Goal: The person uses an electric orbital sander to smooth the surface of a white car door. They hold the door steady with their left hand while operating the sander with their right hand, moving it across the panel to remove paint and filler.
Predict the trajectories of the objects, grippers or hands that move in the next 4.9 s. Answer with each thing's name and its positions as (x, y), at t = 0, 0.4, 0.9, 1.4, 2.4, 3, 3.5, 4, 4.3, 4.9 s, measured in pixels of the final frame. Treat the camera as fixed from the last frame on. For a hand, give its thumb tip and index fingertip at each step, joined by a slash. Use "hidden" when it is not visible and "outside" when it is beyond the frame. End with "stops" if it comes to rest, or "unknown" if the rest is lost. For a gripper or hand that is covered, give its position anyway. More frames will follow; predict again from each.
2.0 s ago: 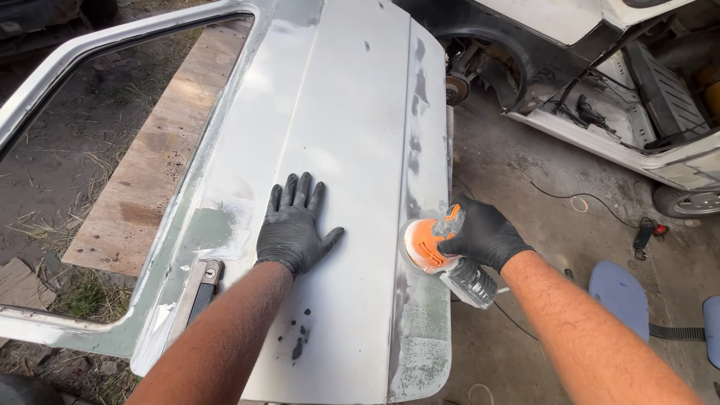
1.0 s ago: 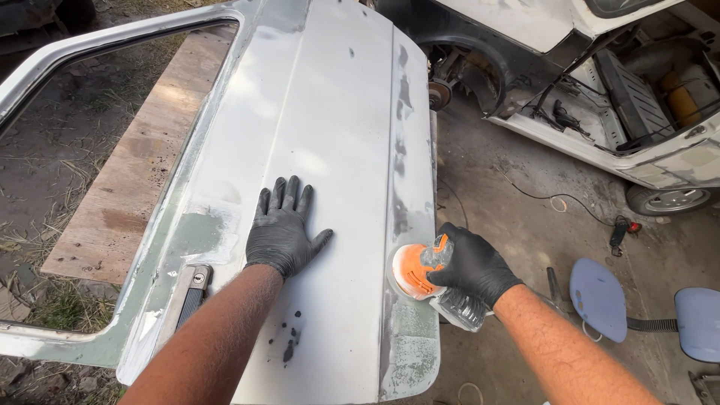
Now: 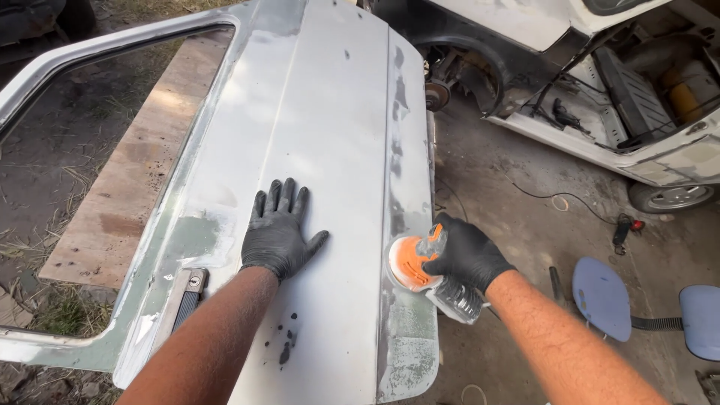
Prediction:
orange and grey orbital sander: (425, 268) (430, 293) (423, 275) (423, 246) (427, 294) (429, 243) (457, 275) (458, 286) (434, 312) (447, 274)
right hand: (426, 271)/(436, 239) (431, 300)/(441, 264) (427, 281)/(435, 249) (423, 249)/(432, 216) (428, 302)/(440, 267) (427, 243)/(440, 214) (454, 257)/(473, 241) (458, 261)/(479, 248) (446, 295)/(457, 265) (452, 251)/(472, 225)

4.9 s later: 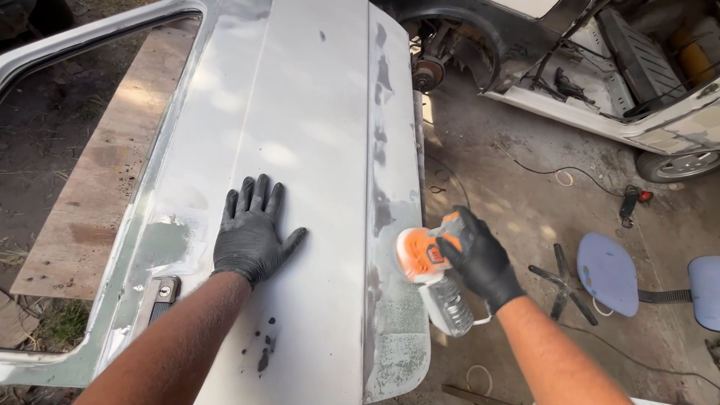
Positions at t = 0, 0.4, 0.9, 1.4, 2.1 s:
orange and grey orbital sander: (434, 264) (417, 275) (423, 295) (438, 298) (415, 307)
right hand: (438, 240)/(459, 211) (413, 267)/(433, 221) (423, 287)/(445, 237) (434, 285)/(459, 245) (417, 293)/(439, 245)

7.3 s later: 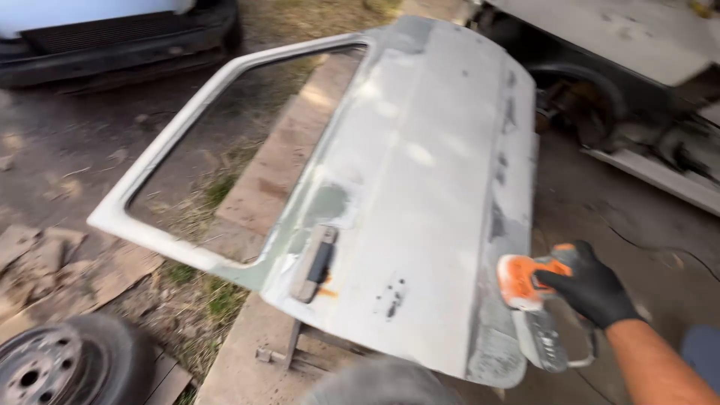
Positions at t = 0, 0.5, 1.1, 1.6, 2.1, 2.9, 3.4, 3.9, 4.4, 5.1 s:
orange and grey orbital sander: (534, 291) (510, 282) (539, 248) (523, 251) (515, 280) (520, 289) (536, 275) (527, 288) (505, 300) (504, 294)
right hand: (537, 278)/(558, 253) (505, 268)/(524, 253) (534, 230)/(553, 222) (521, 237)/(536, 217) (513, 268)/(528, 242) (517, 279)/(531, 258) (532, 258)/(549, 244) (529, 280)/(542, 261) (503, 297)/(518, 272) (499, 291)/(518, 267)

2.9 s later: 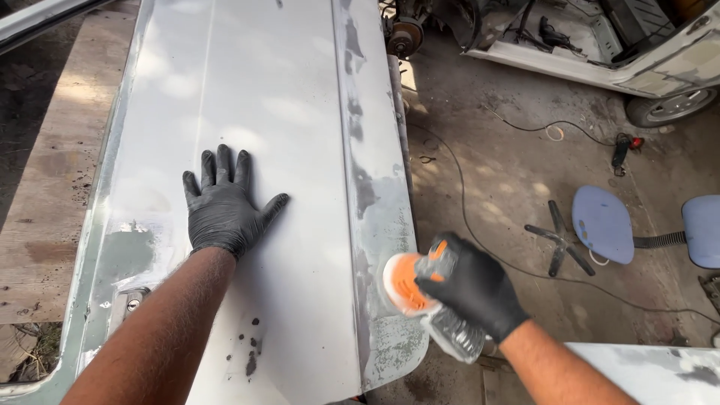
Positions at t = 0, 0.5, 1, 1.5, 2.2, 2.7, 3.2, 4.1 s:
orange and grey orbital sander: (424, 291) (442, 264) (432, 286) (408, 313) (407, 305) (406, 287) (404, 296) (419, 334)
right hand: (418, 282)/(432, 249) (433, 248)/(451, 223) (432, 278)/(445, 247) (405, 310)/(418, 272) (400, 304)/(417, 266) (393, 279)/(417, 240) (393, 292)/(416, 250) (419, 339)/(433, 284)

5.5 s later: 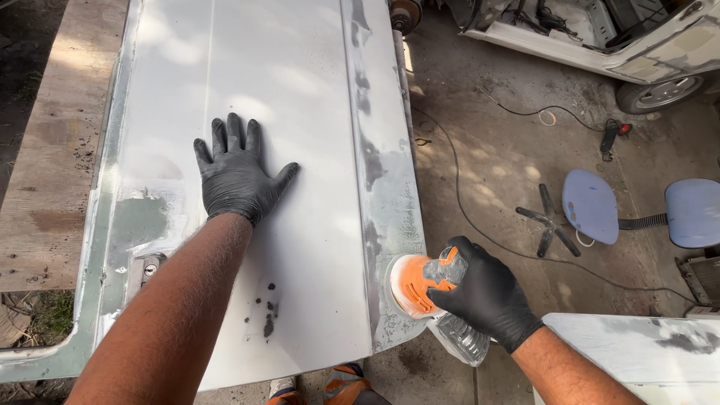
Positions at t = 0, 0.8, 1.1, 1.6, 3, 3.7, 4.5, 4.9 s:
orange and grey orbital sander: (432, 294) (424, 315) (418, 295) (423, 327) (424, 321) (422, 324) (425, 325) (439, 315)
right hand: (430, 295)/(446, 260) (423, 323)/(438, 274) (419, 300)/(431, 259) (424, 340)/(437, 290) (424, 334)/(439, 285) (423, 335)/(438, 286) (427, 333)/(442, 282) (437, 321)/(453, 275)

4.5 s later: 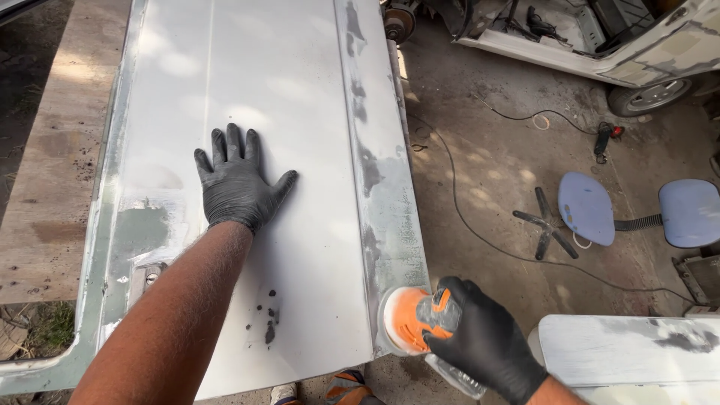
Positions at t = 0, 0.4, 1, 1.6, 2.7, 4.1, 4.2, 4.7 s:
orange and grey orbital sander: (425, 327) (439, 318) (434, 334) (450, 308) (454, 307) (454, 306) (446, 326) (445, 325)
right hand: (428, 336)/(441, 284) (437, 323)/(452, 278) (441, 338)/(452, 289) (448, 311)/(462, 269) (454, 309)/(469, 271) (456, 308)/(469, 268) (451, 333)/(463, 280) (450, 335)/(460, 284)

